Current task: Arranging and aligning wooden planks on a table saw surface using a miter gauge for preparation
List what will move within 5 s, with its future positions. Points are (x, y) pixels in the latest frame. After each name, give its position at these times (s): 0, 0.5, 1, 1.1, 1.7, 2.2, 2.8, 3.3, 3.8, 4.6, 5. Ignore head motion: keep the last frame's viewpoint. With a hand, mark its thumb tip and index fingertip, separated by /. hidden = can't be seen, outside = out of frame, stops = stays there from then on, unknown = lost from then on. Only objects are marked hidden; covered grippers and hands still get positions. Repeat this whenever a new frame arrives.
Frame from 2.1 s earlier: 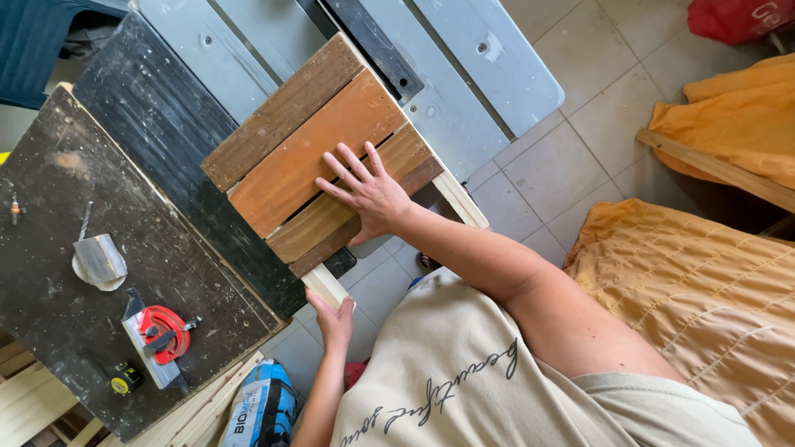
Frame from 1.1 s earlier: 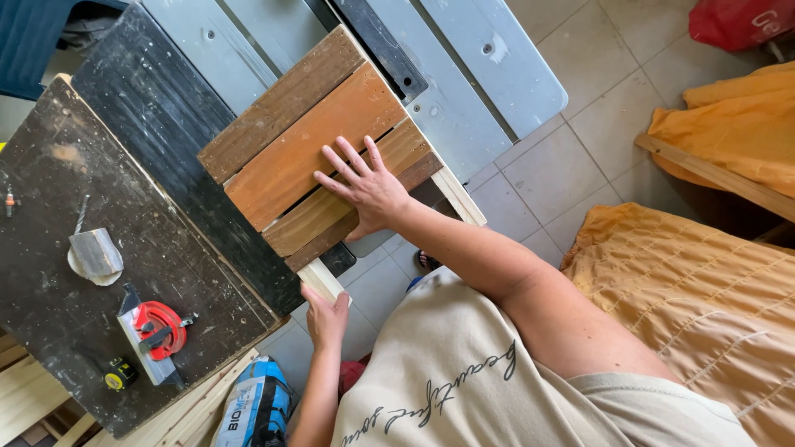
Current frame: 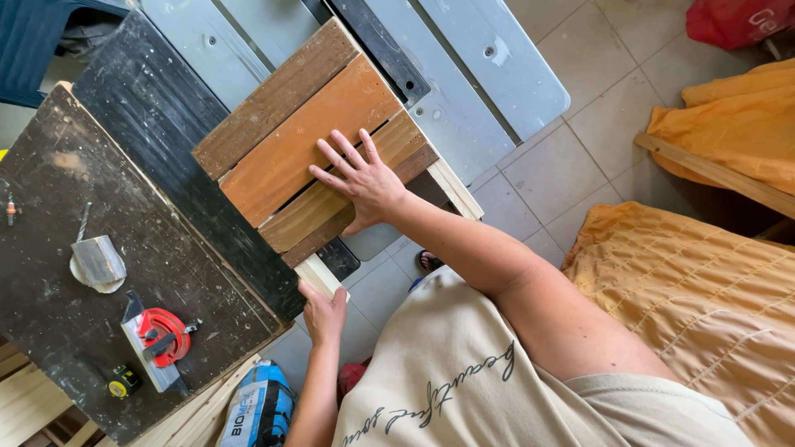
wooden plank panel on pale rails: (317, 149) (313, 144) (311, 141) (312, 138) (312, 132) (309, 132) (309, 131) (307, 126) (304, 124) (300, 120) (299, 116)
left hand: (339, 291)/(307, 279) (337, 288)/(303, 274) (336, 244)/(317, 196) (329, 236)/(316, 193) (327, 233)/(314, 191) (326, 231)/(312, 188) (323, 231)/(310, 186) (321, 228)/(308, 182) (321, 224)/(306, 179) (317, 221)/(303, 176) (317, 219)/(302, 172)
right hand: (347, 233)/(307, 167) (345, 230)/(303, 163) (344, 230)/(302, 163) (345, 229)/(303, 163) (344, 226)/(301, 161) (331, 203)/(311, 162) (332, 188)/(314, 163) (335, 186)/(311, 159) (335, 184)/(310, 157) (330, 179)/(307, 152) (330, 179)/(305, 150)

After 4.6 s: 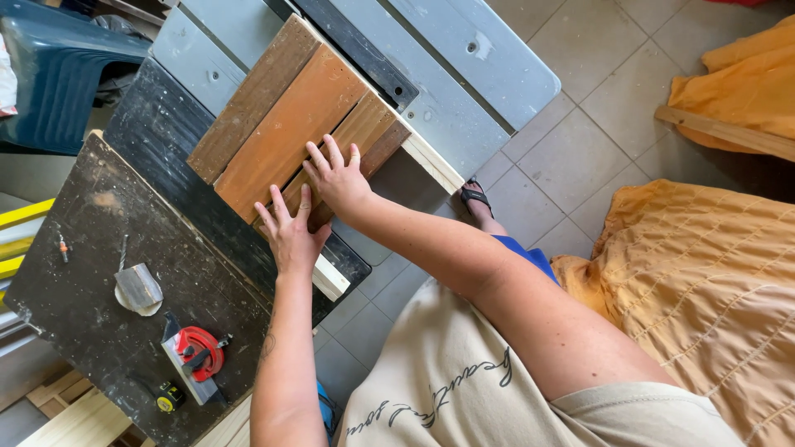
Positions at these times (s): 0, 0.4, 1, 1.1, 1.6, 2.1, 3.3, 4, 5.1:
wooden plank panel on pale rails: (298, 134) (296, 131) (293, 127) (294, 128) (291, 125) (289, 121) (285, 118) (284, 119) (293, 136)
left hand: (325, 228)/(306, 187) (324, 227)/(304, 184) (323, 224)/(302, 181) (323, 224)/(302, 182) (320, 221)/(299, 180) (317, 219)/(297, 176) (313, 215)/(292, 172) (312, 215)/(292, 173) (319, 235)/(295, 193)
right hand: (333, 187)/(308, 164) (332, 187)/(306, 162) (327, 183)/(303, 160) (327, 182)/(304, 160) (324, 180)/(302, 158) (325, 179)/(299, 154) (318, 175)/(293, 151) (319, 175)/(295, 150) (325, 203)/(299, 180)

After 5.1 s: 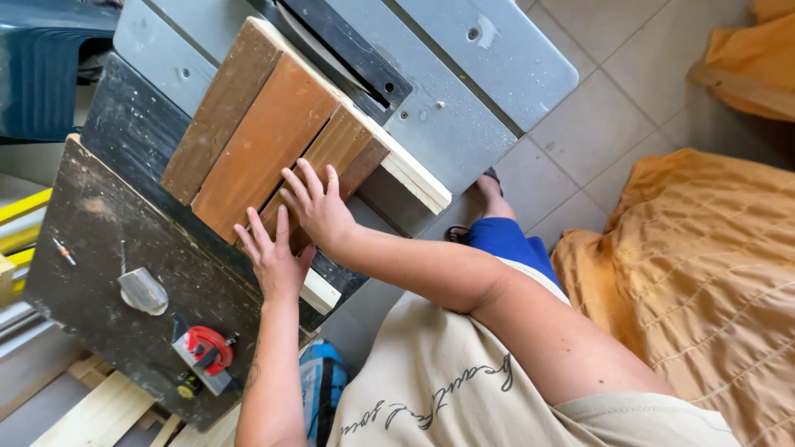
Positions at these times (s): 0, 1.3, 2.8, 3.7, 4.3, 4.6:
wooden plank panel on pale rails: (277, 144) (278, 147) (289, 126) (287, 121) (283, 114) (279, 112)
left hand: (310, 246)/(282, 207) (303, 254)/(255, 211) (316, 232)/(261, 185) (316, 228)/(259, 182) (313, 223)/(255, 178) (310, 220)/(253, 174)
right hand: (313, 216)/(285, 192) (315, 218)/(288, 195) (315, 233)/(283, 160) (313, 229)/(282, 156) (310, 224)/(277, 152) (308, 221)/(276, 149)

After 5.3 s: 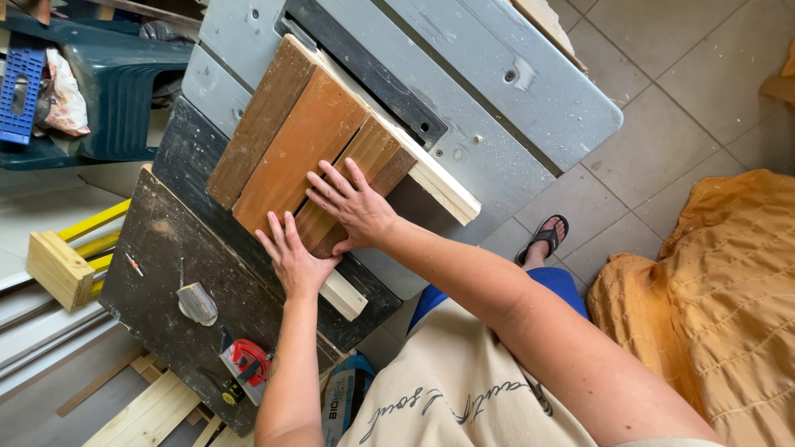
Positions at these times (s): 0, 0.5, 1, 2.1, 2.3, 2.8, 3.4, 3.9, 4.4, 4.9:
wooden plank panel on pale rails: (309, 153) (307, 151) (305, 148) (302, 146) (301, 145) (299, 141) (296, 138) (294, 136) (290, 132) (283, 125)
left hand: (340, 251)/(287, 212) (339, 250)/(285, 211) (338, 247)/(283, 208) (336, 244)/(280, 206) (335, 243)/(279, 205) (331, 242)/(277, 203) (329, 239)/(274, 201) (327, 236)/(271, 198) (324, 233)/(268, 194) (319, 228)/(262, 189)
right hand: (336, 255)/(307, 190) (336, 253)/(304, 188) (333, 252)/(303, 187) (329, 249)/(300, 185) (329, 248)/(299, 184) (327, 246)/(296, 181) (325, 242)/(293, 177) (322, 240)/(290, 175) (318, 237)/(286, 171) (311, 232)/(281, 166)

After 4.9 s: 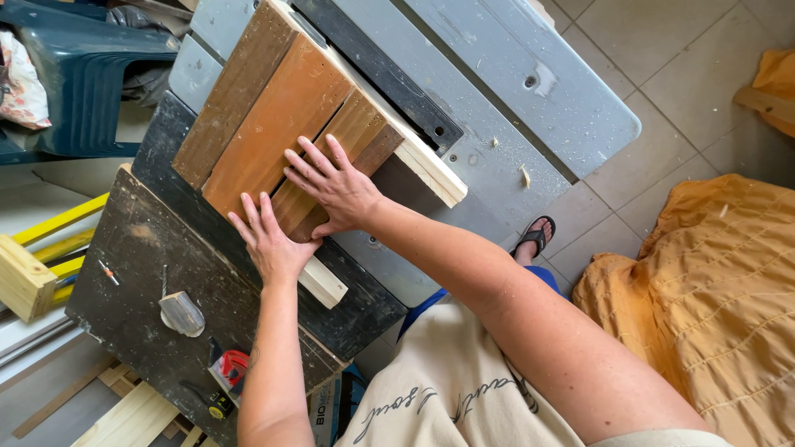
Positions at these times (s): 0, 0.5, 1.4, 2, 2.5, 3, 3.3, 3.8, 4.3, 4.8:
wooden plank panel on pale rails: (287, 125) (287, 128) (300, 220) (306, 223) (319, 225) (330, 219) (328, 217) (340, 230) (346, 233) (344, 225)
left hand: (321, 234)/(263, 193) (319, 240)/(262, 197) (333, 304)/(279, 280) (337, 309)/(282, 281) (346, 311)/(291, 286) (363, 304)/(306, 279) (363, 302)/(308, 277) (374, 312)/(321, 288) (367, 322)/(313, 304) (372, 315)/(314, 290)
right hand: (316, 239)/(285, 169) (316, 246)/(283, 176) (371, 271)/(366, 239) (403, 255)/(401, 224) (450, 294)/(454, 261) (480, 283)/(482, 257) (485, 280)/(487, 255) (496, 300)/(504, 273) (455, 287)/(461, 234) (445, 290)/(422, 269)

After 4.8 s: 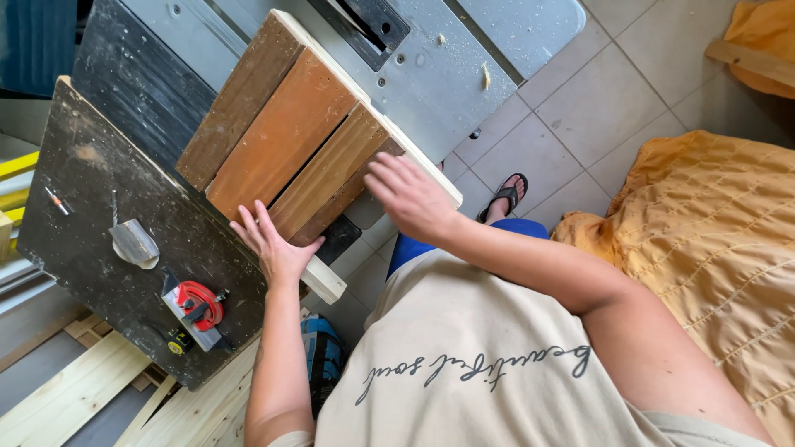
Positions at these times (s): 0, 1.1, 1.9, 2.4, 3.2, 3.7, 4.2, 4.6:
wooden plank panel on pale rails: (289, 139) (297, 129) (265, 72) (254, 55) (245, 42) (238, 37) (231, 32) (225, 27)
left hand: (321, 237)/(257, 203) (329, 231)/(268, 195) (304, 185)/(234, 143) (295, 172)/(222, 128) (289, 165)/(216, 119) (284, 158)/(209, 112) (280, 153)/(202, 106) (274, 148)/(197, 101)
right hand: (389, 204)/(363, 176) (355, 213)/(321, 155) (314, 173)/(280, 100) (306, 161)/(266, 83) (301, 153)/(258, 74) (295, 148)/(252, 68) (290, 142)/(245, 60) (284, 136)/(239, 54)

